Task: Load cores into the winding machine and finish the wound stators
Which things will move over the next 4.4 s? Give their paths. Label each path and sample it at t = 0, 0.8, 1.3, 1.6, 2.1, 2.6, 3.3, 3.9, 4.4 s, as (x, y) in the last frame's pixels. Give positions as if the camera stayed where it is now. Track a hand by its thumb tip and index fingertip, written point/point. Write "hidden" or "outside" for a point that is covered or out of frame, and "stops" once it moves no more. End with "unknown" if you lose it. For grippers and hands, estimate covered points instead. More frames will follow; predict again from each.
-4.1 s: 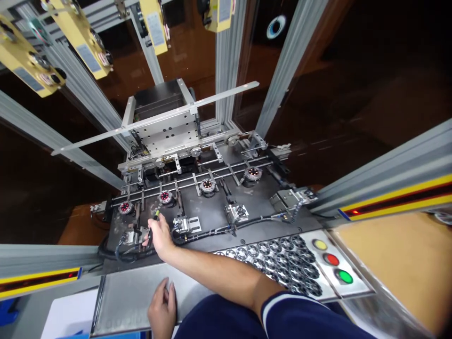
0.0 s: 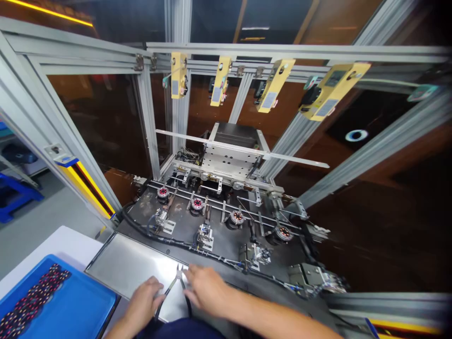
red wound stator: (162, 192) (162, 192) (164, 192) (164, 192) (150, 202) (136, 277) (139, 268) stops
red wound stator: (197, 202) (197, 202) (197, 204) (198, 203) (194, 227) (143, 279) (148, 272) stops
left hand: (162, 288)/(163, 288) (164, 197)/(166, 190) (165, 196)/(167, 191) (166, 193)/(168, 189) (158, 210)/(156, 202) (146, 281)/(144, 273) (236, 215)/(240, 208) stops
right hand: (187, 289)/(185, 275) (196, 210)/(194, 204) (196, 210)/(193, 203) (195, 208)/(194, 203) (195, 235)/(189, 232) (140, 293)/(143, 287) (284, 228)/(283, 222) (281, 228)/(279, 221) (281, 228)/(279, 222)

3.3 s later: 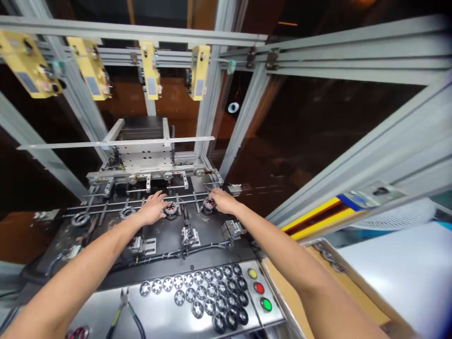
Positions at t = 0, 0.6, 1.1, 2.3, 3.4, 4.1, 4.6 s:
copper wound stator: (170, 208) (173, 207) (173, 207) outside outside stops
copper wound stator: (210, 203) (211, 203) (211, 203) outside outside stops
bare black stator core: (145, 289) (145, 289) (145, 289) (145, 289) outside outside (64, 272)
left hand: (167, 212)/(169, 203) (171, 212)/(173, 204) (172, 211)/(174, 204) outside outside/(95, 333) outside outside/(48, 329)
right hand: (208, 204)/(208, 199) (208, 204)/(206, 199) (208, 204)/(207, 200) outside outside outside (56, 279)/(60, 287)

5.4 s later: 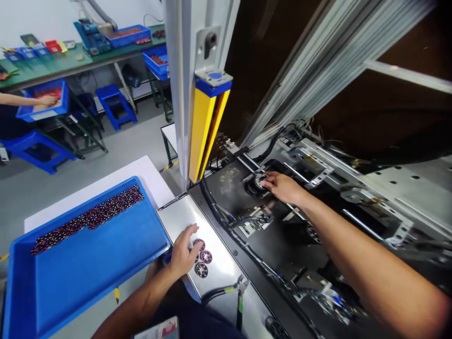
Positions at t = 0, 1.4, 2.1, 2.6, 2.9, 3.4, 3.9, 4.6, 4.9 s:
bare black stator core: (261, 180) (273, 171) stops
bare black stator core: (273, 325) (273, 325) outside outside outside outside (334, 221) (331, 222) (338, 224)
left hand: (202, 241)/(199, 226) (200, 233)/(196, 215) outside outside outside outside (253, 304)/(241, 282) (267, 319)/(250, 296) (258, 298)/(244, 274)
right hand: (261, 182)/(259, 187) outside outside outside outside outside (322, 223)/(317, 213) (329, 229)/(322, 219) (350, 250)/(324, 227)

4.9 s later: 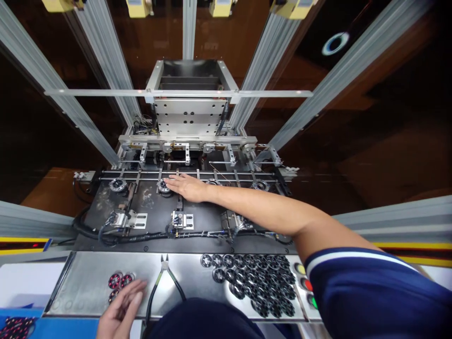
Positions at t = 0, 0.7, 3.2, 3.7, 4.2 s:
bare black stator core: (219, 275) (219, 275) hidden (212, 180) (216, 186)
bare black stator core: (237, 291) (237, 291) (224, 290) (221, 289) (197, 289)
left hand: (140, 287)/(140, 275) (212, 296)/(215, 283) (225, 297)/(224, 292) (222, 298)/(221, 286) (192, 298)/(185, 277)
right hand: (180, 190)/(165, 189) (262, 293)/(250, 287) unknown

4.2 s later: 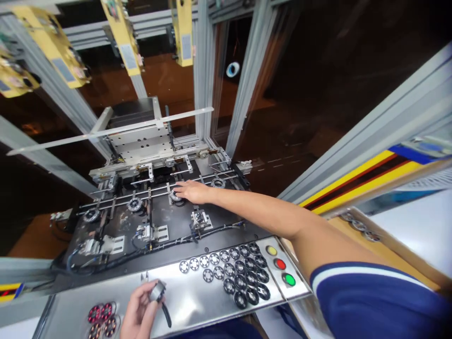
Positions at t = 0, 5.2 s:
bare black stator core: (157, 291) (217, 186)
right hand: (181, 197)/(174, 194) (277, 287)/(279, 271)

